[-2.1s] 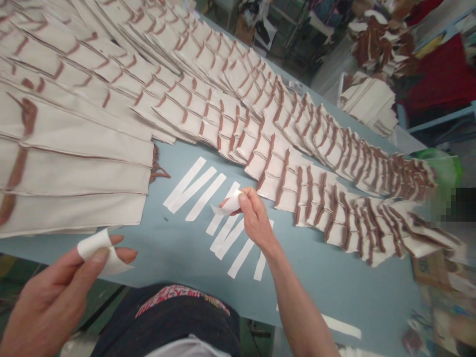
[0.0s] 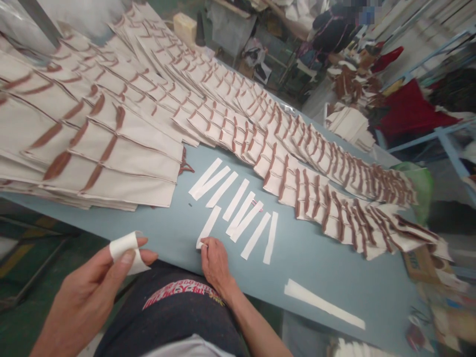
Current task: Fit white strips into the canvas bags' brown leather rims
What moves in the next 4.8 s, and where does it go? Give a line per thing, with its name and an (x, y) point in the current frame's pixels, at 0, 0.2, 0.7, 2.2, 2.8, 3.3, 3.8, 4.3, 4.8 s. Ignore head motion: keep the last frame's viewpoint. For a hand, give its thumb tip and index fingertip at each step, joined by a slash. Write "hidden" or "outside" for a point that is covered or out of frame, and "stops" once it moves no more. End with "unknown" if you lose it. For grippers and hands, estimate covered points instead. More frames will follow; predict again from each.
white fabric strip: (209, 226) (209, 228) (204, 236) (196, 237) stops
small bunch of white strips: (126, 247) (128, 246) (137, 241) (164, 262) (174, 267) (177, 255) (174, 253) (179, 261) (168, 279)
white fabric strip: hidden hidden hidden hidden hidden hidden hidden (204, 241) (243, 211)
left hand: (134, 253)/(139, 248) (136, 253)/(142, 248) (145, 250)/(149, 250) (171, 241)/(183, 242) (166, 258)/(164, 295) (180, 258)/(171, 280) (182, 256)/(183, 263) (184, 266)/(171, 290) (157, 298)/(138, 322)
right hand: (205, 246)/(200, 244) (203, 252)/(198, 247) (190, 264)/(191, 258) (180, 270)/(170, 283) (191, 258)/(184, 263) (173, 263)/(174, 261) (154, 272)/(169, 248) (212, 230)/(197, 236) (263, 189)/(253, 195)

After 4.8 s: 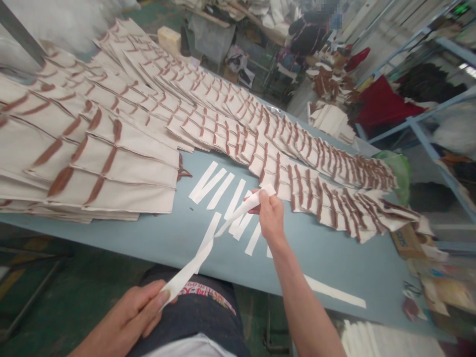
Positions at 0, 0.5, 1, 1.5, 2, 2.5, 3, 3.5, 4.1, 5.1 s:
small bunch of white strips: (181, 279) (126, 286) (106, 280) (107, 278) (102, 287) (115, 272) (126, 266) (175, 231) (162, 243) (164, 262)
white fabric strip: (244, 207) (234, 186) (209, 194) (191, 214) (182, 229) (182, 229) (180, 235) (183, 236) (187, 237) (187, 237)
left hand: (172, 296)/(156, 322) (132, 287)/(130, 307) (109, 277)/(108, 314) (110, 277)/(115, 305) (107, 280)/(111, 301) (115, 268)/(129, 275) (130, 258)/(140, 268) (184, 228)/(184, 228) (171, 231)/(175, 233) (162, 240)/(178, 229)
right hand: (261, 185)/(251, 192) (239, 173)/(231, 183) (217, 181)/(210, 190) (197, 212)/(191, 222) (171, 257)/(172, 247) (177, 249)/(172, 253) (195, 238)/(183, 247) unknown

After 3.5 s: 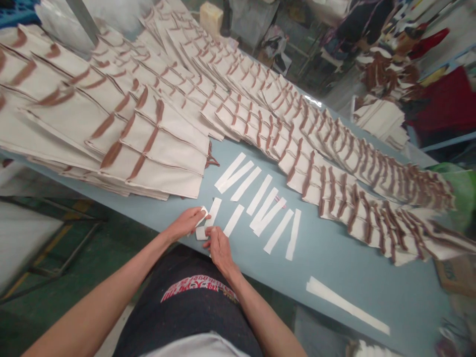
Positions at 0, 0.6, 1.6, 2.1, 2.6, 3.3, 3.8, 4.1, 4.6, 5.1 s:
small bunch of white strips: (202, 215) (191, 225) (204, 246) (208, 239) (216, 245) (219, 257) (214, 265) (202, 256) (181, 242) (200, 205)
white fabric strip: hidden hidden hidden hidden hidden (237, 242) (275, 261) (292, 241) (292, 242) (286, 254)
left hand: (210, 214)/(209, 214) (200, 215)/(202, 217) (200, 224)/(217, 216) (211, 225)/(219, 228) (218, 234)/(208, 255) (224, 253)/(210, 271) (208, 258)/(190, 276) unknown

